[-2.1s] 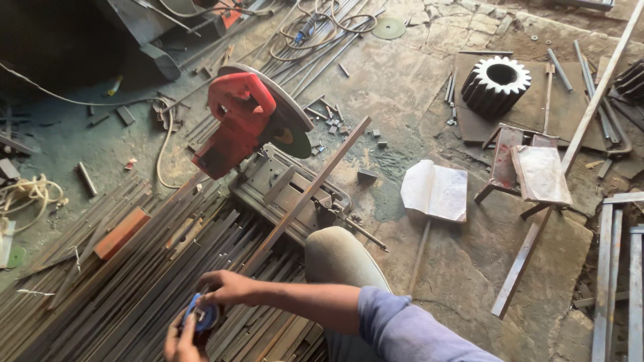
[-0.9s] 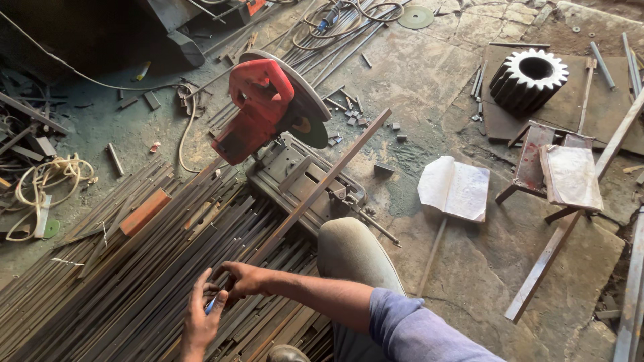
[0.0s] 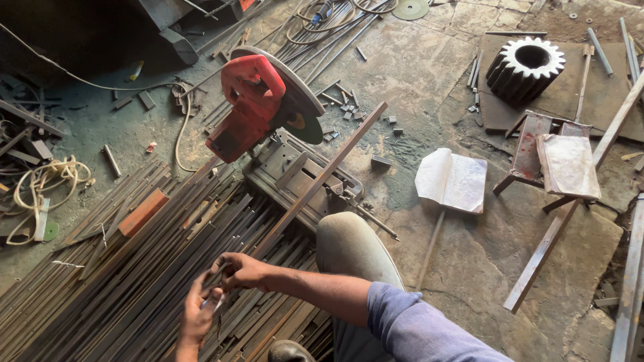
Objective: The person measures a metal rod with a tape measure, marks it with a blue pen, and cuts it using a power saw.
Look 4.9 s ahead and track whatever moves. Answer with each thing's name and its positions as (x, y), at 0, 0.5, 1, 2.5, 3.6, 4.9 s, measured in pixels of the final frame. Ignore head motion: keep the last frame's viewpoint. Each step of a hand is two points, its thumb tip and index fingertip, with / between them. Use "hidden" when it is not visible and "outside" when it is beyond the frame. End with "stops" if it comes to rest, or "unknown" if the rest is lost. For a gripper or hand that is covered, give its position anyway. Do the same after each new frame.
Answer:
blue tape measure: (209, 300) (199, 310) (216, 287) (219, 295) (207, 308) (212, 302)
small white chalk stick: hidden hidden (429, 139) hidden (214, 278) (253, 236)
left hand: (216, 289)/(213, 269) (206, 304)/(205, 295) (229, 280)/(224, 279) (232, 289)/(223, 290) (214, 301)/(208, 303) (223, 297)/(215, 298)
right hand: (221, 290)/(215, 272) (347, 134)/(338, 132) (443, 126)/(434, 131) (427, 172)/(432, 160) (227, 284)/(216, 282) (256, 240)/(253, 241)

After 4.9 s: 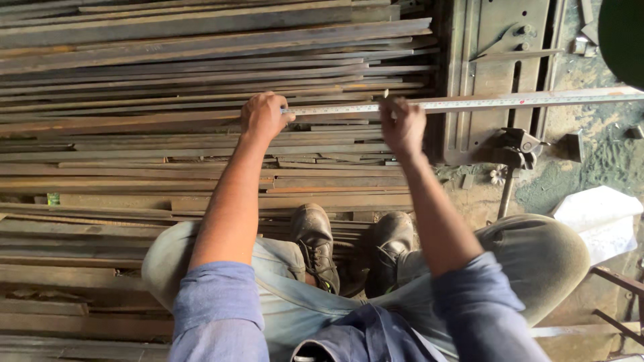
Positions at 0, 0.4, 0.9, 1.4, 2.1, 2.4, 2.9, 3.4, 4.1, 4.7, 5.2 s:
blue tape measure: (279, 111) (281, 110) (283, 110) (283, 111) (287, 110) (307, 112) (338, 126) (348, 134) (326, 151) stops
long rusty metal rod: (226, 116) (226, 116) (226, 116) (226, 116) (226, 116) (226, 116) (226, 116) (226, 116) (226, 116) (357, 96) (384, 88)
small white chalk stick: (386, 94) (345, 121) (334, 115) (335, 115) (444, 120) (484, 122) hidden hidden hidden (470, 119) (470, 119)
left hand: (294, 117)/(285, 109) (295, 115)/(286, 108) (296, 115)/(287, 109) (296, 114)/(287, 108) (301, 117)/(292, 109) (322, 117)/(315, 110) (349, 134)/(340, 115) (365, 128)/(354, 105) (266, 104)/(253, 69) (239, 107)/(238, 90) (299, 89)/(299, 79)
right hand: (385, 102)/(381, 99) (348, 128)/(350, 124) (338, 122)/(338, 120) (340, 122)/(339, 119) (465, 122)/(466, 113) (478, 118)/(475, 116) (497, 124)/(475, 117) (439, 116)/(419, 116) (623, 181)/(597, 150) (479, 180)/(482, 187) (487, 184)/(488, 187)

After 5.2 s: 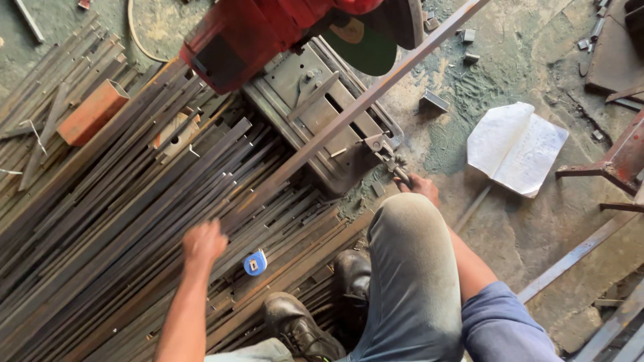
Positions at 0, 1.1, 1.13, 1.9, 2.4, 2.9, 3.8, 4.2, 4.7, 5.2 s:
long rusty metal rod: (272, 184) (258, 196) (258, 197) (240, 190) (229, 194) (231, 192) (228, 193) (223, 197) (214, 206) (213, 205)
red chop saw: (274, 32) (274, 32) (274, 32) (274, 32) (289, 37) (332, 77) (339, 76) stops
left hand: (219, 234)/(215, 226) (204, 263)/(196, 252) (203, 263)/(194, 252) (195, 241)/(184, 229) (192, 233)/(178, 224) (196, 230)/(184, 222) (193, 230)/(183, 224) (194, 231)/(188, 224) stops
right hand: (397, 183)/(402, 183) (405, 182)/(409, 181) (405, 182)/(409, 180) (447, 91)/(461, 76) (347, 23)/(363, 15) (388, 125)/(391, 114) (392, 132)/(393, 116) (394, 133)/(393, 112) (393, 135)/(398, 115) (397, 139)/(400, 121)

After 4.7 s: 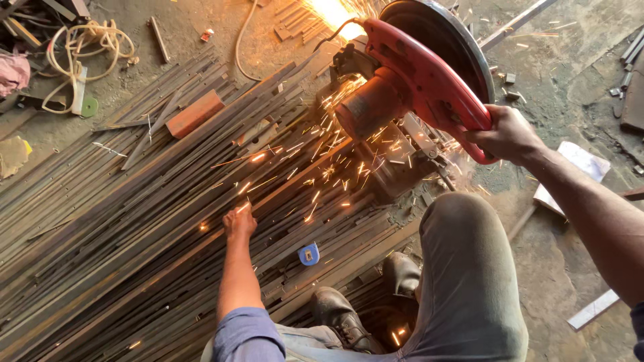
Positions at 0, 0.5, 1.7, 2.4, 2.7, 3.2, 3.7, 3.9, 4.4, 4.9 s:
long rusty metal rod: (274, 194) (273, 193) (273, 188) (267, 179) stops
short square metal rod piece: hidden hidden hidden (475, 29) (475, 29) (446, 70) (506, 66) (531, 64) stops
red chop saw: (413, 80) (415, 80) (407, 97) (371, 27) stops
small white chalk stick: (394, 151) (394, 151) (394, 151) (394, 151) (394, 151) (394, 151) (394, 151) (383, 144) (401, 124) (424, 99)
left hand: (252, 219)/(246, 211) (253, 217)/(247, 210) (257, 211)/(249, 196) (249, 232)/(239, 214) (184, 258)/(176, 246) (195, 271)/(187, 269) (205, 257)/(197, 248) (209, 253)/(198, 244) stops
right hand: (462, 134)/(466, 119) (465, 138)/(467, 124) (446, 156)/(450, 143) unknown

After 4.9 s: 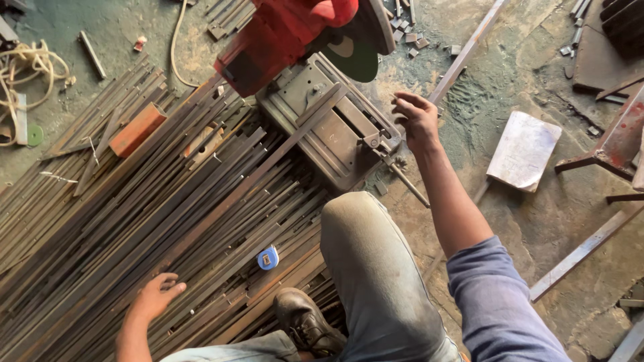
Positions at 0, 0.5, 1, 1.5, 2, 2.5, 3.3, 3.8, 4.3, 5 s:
long rusty metal rod: (231, 198) (231, 198) (231, 198) (231, 198) (231, 198) (231, 198) (231, 216) (226, 211) (237, 205) (233, 218)
small white chalk stick: (363, 106) (380, 73) (378, 61) (378, 61) (378, 60) (377, 62) (417, 172) hidden hidden hidden
left hand: (185, 283)/(174, 275) (185, 285)/(175, 276) (186, 284)/(175, 275) (186, 284)/(175, 275) (187, 283)/(176, 275) (187, 283)/(177, 274) (187, 286)/(172, 264) (183, 270)/(175, 258) (188, 270)/(178, 260) (270, 233)/(258, 228)
right hand: (399, 101)/(397, 94) (387, 80)/(384, 73) (384, 77)/(377, 70) (379, 79)/(373, 72) (381, 84)/(376, 76) (380, 77)/(374, 72) (426, 167)/(422, 160) (423, 184)/(424, 179) (411, 181)/(411, 176) (409, 185)/(413, 178)

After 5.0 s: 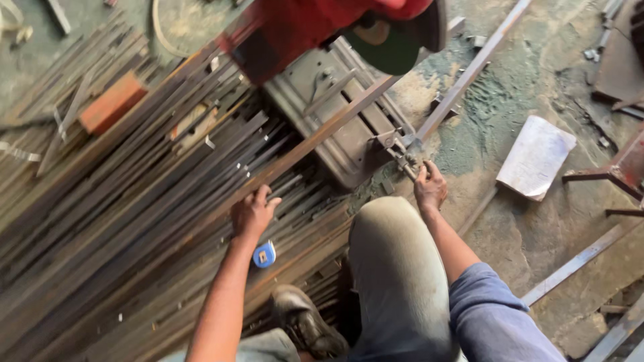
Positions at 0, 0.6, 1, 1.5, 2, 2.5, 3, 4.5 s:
blue tape measure: (265, 255) (286, 237) (285, 249) (334, 312) (314, 286) (213, 294) (223, 220) (242, 214)
long rusty metal rod: (267, 176) (329, 213) stops
small white chalk stick: hidden (495, 162) (457, 167) (406, 174) (346, 182) (516, 69) hidden hidden
left hand: (278, 201)/(266, 195) (293, 237)/(295, 221) (271, 210)/(279, 203) (317, 223)/(304, 196) (307, 219)/(298, 194) (223, 236)/(218, 228) (234, 204)/(230, 202) (258, 200)/(250, 201)
right hand: (423, 167)/(427, 161) (495, 175)/(492, 165) (368, 209)/(364, 192) (316, 221)/(310, 203) (347, 187)/(340, 174) (531, 78)/(524, 65) (314, 189)/(305, 172) outside

